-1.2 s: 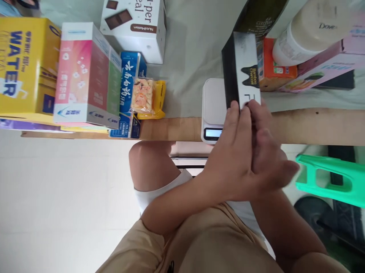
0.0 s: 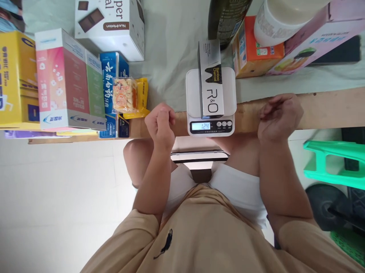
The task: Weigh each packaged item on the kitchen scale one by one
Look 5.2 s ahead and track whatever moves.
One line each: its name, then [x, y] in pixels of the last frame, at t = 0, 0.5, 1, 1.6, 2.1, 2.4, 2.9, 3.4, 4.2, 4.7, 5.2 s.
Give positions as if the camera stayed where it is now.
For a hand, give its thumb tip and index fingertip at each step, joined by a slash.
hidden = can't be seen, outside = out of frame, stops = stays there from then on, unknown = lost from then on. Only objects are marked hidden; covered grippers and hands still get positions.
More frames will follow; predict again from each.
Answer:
silver and black R&O toothpaste box: [211, 80] [211, 80] [211, 80] [208, 78] [131, 15] [10, 60] [25, 64] [24, 74] [5, 80] [19, 76] [22, 76]
left hand: [165, 105]/[174, 123] [178, 112]/[188, 112] [174, 116]/[184, 116] [140, 120]/[161, 136] [111, 123]/[149, 138] [97, 126]/[142, 139] [83, 137]/[131, 145] [89, 143]/[140, 146] [113, 140]/[153, 135] [110, 141]/[151, 136] [94, 138]/[138, 147]
right hand: [289, 98]/[272, 104] [263, 120]/[252, 122] [238, 115]/[240, 106] [201, 94]/[211, 70] [123, 49]/outside outside outside outside [24, 126]/outside [40, 130]/[9, 108] [147, 120]/[140, 81]

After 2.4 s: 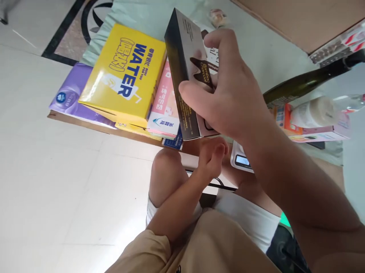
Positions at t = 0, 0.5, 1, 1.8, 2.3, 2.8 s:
silver and black R&O toothpaste box: [193, 76] [179, 74] [174, 79] [174, 83] [171, 80] [170, 80]
left hand: [224, 144]/[223, 159] [218, 150]/[220, 163] [224, 157]/[224, 165] [223, 157]/[230, 158] [222, 157]/[230, 158] [228, 154]/[222, 166]
right hand: [191, 89]/[199, 58] [164, 76]/[181, 55] [171, 74]/[178, 53] [179, 125]/[159, 102] [171, 128]/[153, 100] [279, 157]/[275, 130]

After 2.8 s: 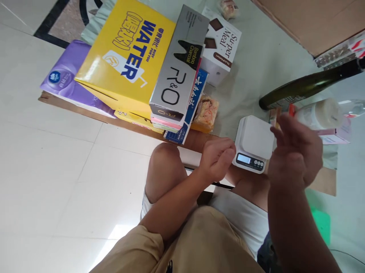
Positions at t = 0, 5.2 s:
left hand: [239, 149]/[228, 162] [290, 124]/[269, 123]

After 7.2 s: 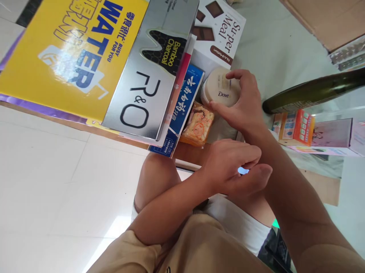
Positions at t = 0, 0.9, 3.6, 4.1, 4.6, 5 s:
orange soap pack: [294, 128] [294, 128] [347, 154] [287, 139] stops
left hand: [282, 169]/[236, 171] [286, 161]/[252, 168] outside/[361, 157] unknown
right hand: [209, 107]/[224, 79] [313, 146]/[314, 142] [346, 179]/[346, 167] [311, 180]/[294, 148] unknown

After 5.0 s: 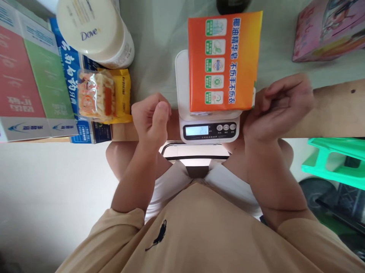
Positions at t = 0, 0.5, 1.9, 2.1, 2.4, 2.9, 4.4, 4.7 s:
orange soap pack: [224, 64] [224, 64] [224, 64] [224, 64] [224, 64] [207, 81] outside outside
left hand: [170, 102]/[167, 121] [174, 101]/[170, 121] [168, 106]/[170, 125] [166, 106]/[167, 126] [159, 119]/[165, 134] [124, 116]/[143, 134] [148, 129]/[145, 143] [162, 138]/[156, 149]
right hand: [304, 82]/[271, 98] [313, 79]/[270, 99] unknown

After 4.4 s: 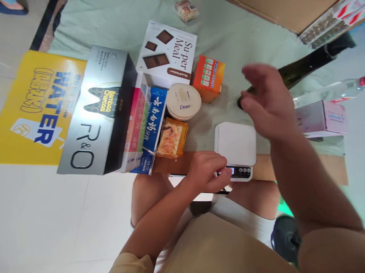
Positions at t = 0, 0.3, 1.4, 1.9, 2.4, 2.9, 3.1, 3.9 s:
pink Wooden Glass box: [321, 119] [321, 119] [347, 141] [308, 135] [270, 126] stops
left hand: [229, 168]/[214, 176] [239, 175]/[221, 181] [343, 135]/[317, 119] [362, 182]/[293, 145] [221, 134]/[206, 141] [223, 134]/[205, 147] [229, 135]/[214, 146] [230, 133]/[226, 139]
right hand: [236, 104]/[239, 70] [289, 152]/[294, 146] unknown

